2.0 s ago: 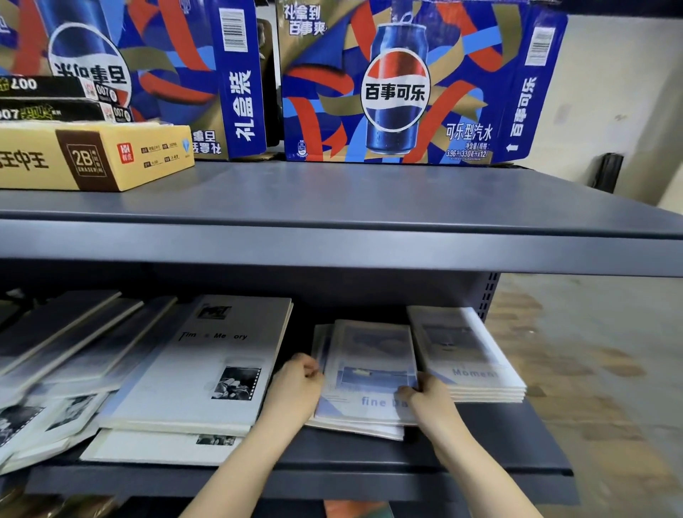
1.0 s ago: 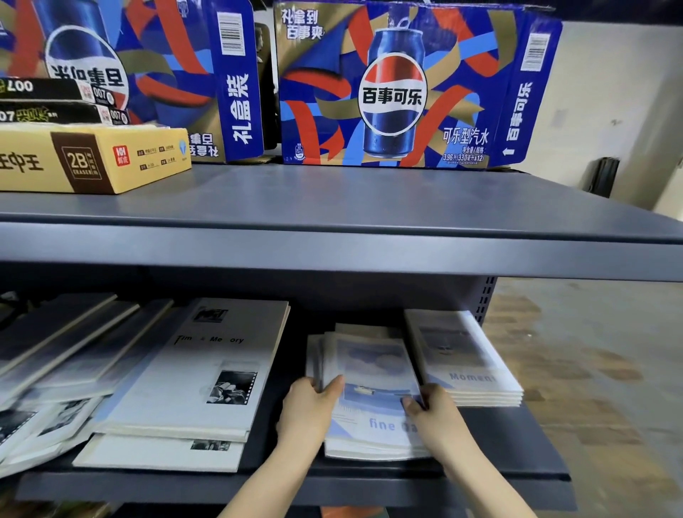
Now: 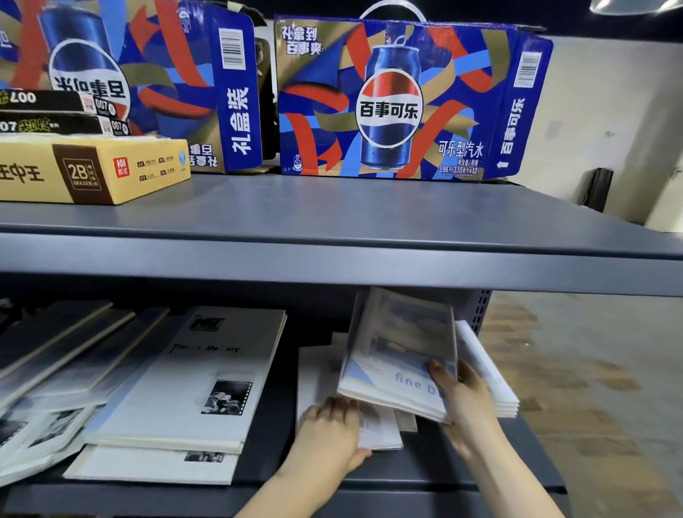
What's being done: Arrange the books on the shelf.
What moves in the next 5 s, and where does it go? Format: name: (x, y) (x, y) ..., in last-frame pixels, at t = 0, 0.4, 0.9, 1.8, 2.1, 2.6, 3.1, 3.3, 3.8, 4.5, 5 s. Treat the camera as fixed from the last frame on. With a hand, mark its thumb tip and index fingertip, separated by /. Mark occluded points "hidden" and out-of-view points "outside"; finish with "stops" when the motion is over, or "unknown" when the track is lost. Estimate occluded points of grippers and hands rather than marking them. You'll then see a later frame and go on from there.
stack of blue 'fine Day' notebooks: (401, 355) (417, 353) (387, 373) (370, 400) (369, 395) (369, 379) (359, 381) (353, 382) (349, 403) (341, 408) (337, 406)
single frosted-cover notebook: (336, 393) (306, 347) (314, 381) hidden hidden hidden hidden hidden hidden hidden hidden
single 'fine Day' notebook: (406, 421) (406, 421) (406, 421) (406, 421) (406, 421) (406, 421) (406, 421) (406, 421) (406, 421) (383, 368) (381, 363)
left hand: (368, 475)/(346, 424) (268, 347)/(270, 353) (318, 401)/(289, 372) (355, 400)/(353, 410) (350, 403)/(342, 392) (333, 407)/(314, 360) (339, 405)/(325, 371) (341, 390)/(325, 361) (326, 375)/(321, 372) (309, 385)/(292, 385) (303, 383)/(283, 387)
right hand: (425, 362)/(424, 353) (444, 363)/(436, 358) (415, 381)/(412, 372) (397, 409)/(415, 403) (391, 409)/(404, 406) (386, 397)/(398, 362) (371, 408)/(385, 371) (370, 391)/(381, 367) (382, 380)/(395, 402) (395, 387)/(392, 397) (387, 394)/(390, 403)

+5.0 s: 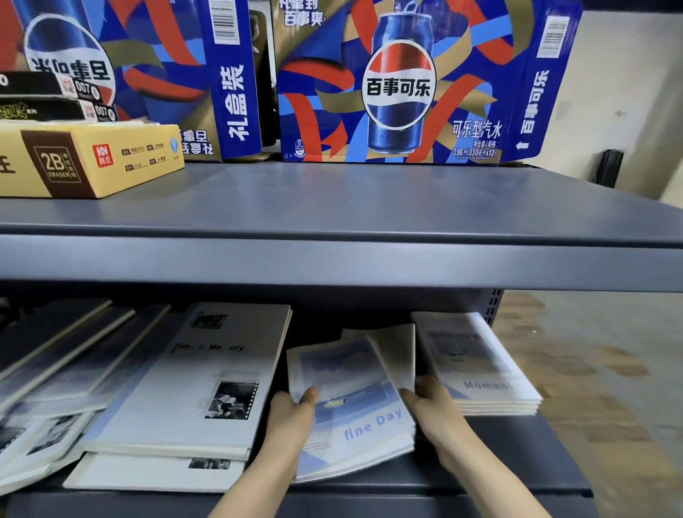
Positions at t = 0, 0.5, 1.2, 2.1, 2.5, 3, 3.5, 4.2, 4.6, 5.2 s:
stack of blue 'fine Day' notebooks: (347, 406) (349, 401) (350, 399) (363, 354) (366, 360) (365, 359) (375, 365) (387, 360) (392, 361) (387, 362)
single 'fine Day' notebook: (393, 361) (384, 356) (356, 386) hidden hidden hidden hidden hidden hidden hidden
left hand: (311, 383)/(289, 386) (315, 376)/(299, 383) (343, 378)/(328, 380) (339, 356)/(332, 330) (340, 388)/(328, 352) (347, 375)/(339, 365) (355, 359)/(344, 368) (365, 356)/(353, 358) (364, 357)/(335, 352) (462, 406)/(454, 359)
right hand: (399, 393)/(403, 402) (402, 347)/(388, 313) (370, 400)/(380, 387) (385, 345)/(394, 343) (378, 386)/(396, 354) (386, 373)/(396, 375) (395, 376)/(408, 384) (453, 376)/(471, 381) (475, 378)/(502, 385) (499, 377)/(515, 378)

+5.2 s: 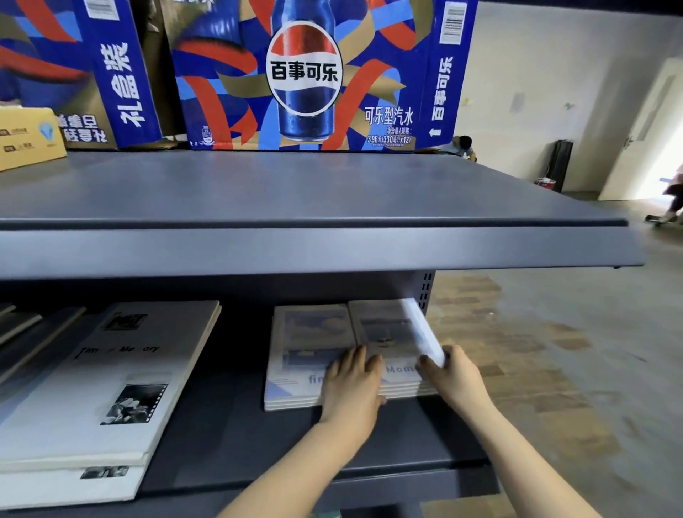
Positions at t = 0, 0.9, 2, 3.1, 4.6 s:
left hand: (384, 390)/(378, 345) (379, 389)/(378, 343) (314, 411)/(298, 355) (291, 385)/(281, 350) (200, 390)/(225, 373)
right hand: (421, 359)/(437, 360) (418, 365)/(431, 349) (391, 403)/(409, 349) (321, 393)/(332, 361) (263, 392)/(255, 378)

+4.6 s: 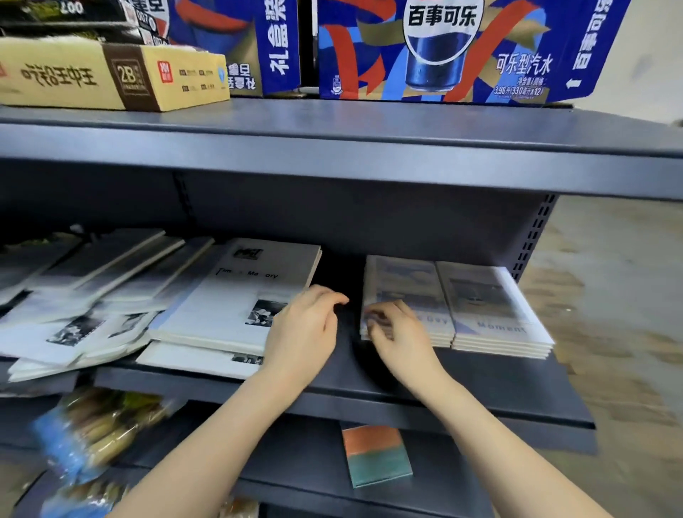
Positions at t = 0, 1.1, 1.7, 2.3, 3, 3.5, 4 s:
white 'Time & Memory' notebooks with blue spine: (243, 295) (253, 292) (257, 293) (251, 294) (300, 309) (324, 309) (309, 314)
left hand: (327, 306)/(343, 298) (208, 313)/(203, 289) (202, 298)/(207, 282) (232, 313)/(224, 306) (231, 319)/(234, 301) (245, 324)/(215, 284) (226, 299)/(219, 289)
right hand: (370, 321)/(362, 310) (294, 311)/(310, 321) (299, 310)/(301, 310) (308, 296)/(291, 296) (330, 323)/(327, 308) (354, 320)/(347, 300) (339, 321)/(338, 307)

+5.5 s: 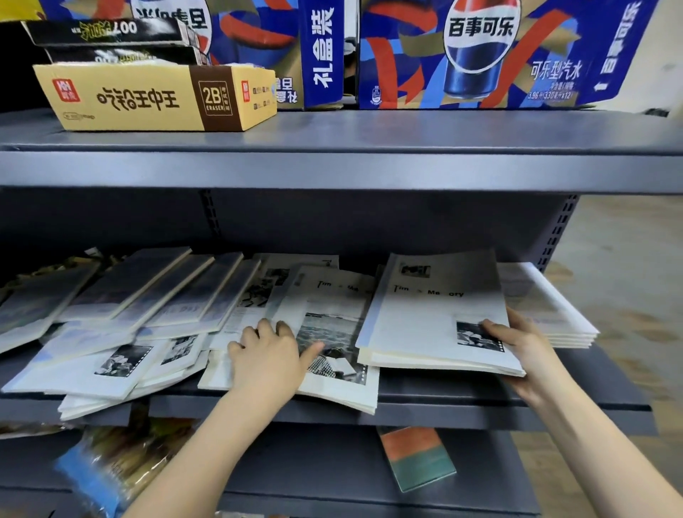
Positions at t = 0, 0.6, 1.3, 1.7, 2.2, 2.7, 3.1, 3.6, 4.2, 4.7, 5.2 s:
white 'Time & Memory' notebooks with blue spine: (440, 312) (454, 320) (500, 289) (452, 314) (421, 324) (415, 332) (426, 330) (438, 315) (426, 293) (437, 294) (428, 300)
green-spined notebook with sea photo: (323, 333) (323, 332) (392, 329) (373, 352) (373, 352) (400, 400) (391, 402) (357, 328) hidden hidden hidden
left hand: (318, 337)/(276, 320) (373, 391)/(342, 365) (454, 350)/(439, 350) (459, 437)/(451, 428) (376, 342)/(357, 316) (374, 349)/(358, 341) (376, 339)/(362, 323) (397, 296)/(369, 300) (385, 306)/(363, 278) (398, 327)/(381, 294) (389, 319)/(381, 296)
right hand: (480, 325)/(469, 306) (497, 334)/(492, 311) (550, 309)/(531, 275) (499, 326)/(488, 300) (460, 333)/(452, 308) (447, 333)/(455, 341) (449, 327)/(447, 325) (482, 314)/(465, 313) (463, 309)/(464, 281) (466, 330)/(477, 298) (463, 320)/(463, 299)

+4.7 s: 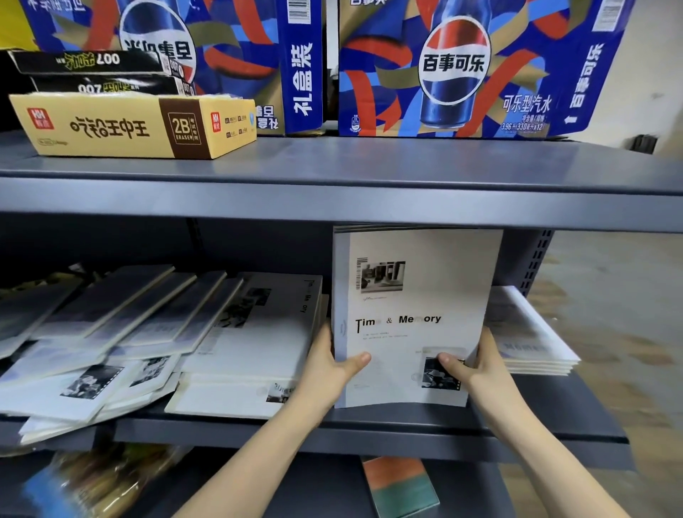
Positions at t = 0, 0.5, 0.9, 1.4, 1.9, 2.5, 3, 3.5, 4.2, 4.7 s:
white 'Time & Memory' notebooks with blue spine: (411, 318) (403, 324) (406, 332) (417, 346) (419, 350) (415, 352) stops
white notebooks with photo collage cover: (260, 326) (260, 326) (260, 326) (260, 326) (260, 326) (260, 326) (261, 326) (263, 324) (282, 338) (283, 317)
left hand: (370, 352)/(355, 318) (363, 343)/(356, 320) (366, 326)/(356, 325) (375, 334)/(361, 336) (306, 343)/(323, 329) (300, 372)/(287, 332) (267, 373)/(245, 331) (272, 367)/(245, 361) (237, 361)/(224, 334) (229, 331)/(222, 309)
right hand: (440, 356)/(450, 323) (437, 346)/(438, 324) (437, 335)/(440, 331) (451, 350)/(458, 337) (459, 358)/(463, 341) (457, 345)/(469, 335) (303, 339)/(306, 338) (294, 335)/(300, 342) (319, 370)/(333, 346) (328, 342)/(334, 348)

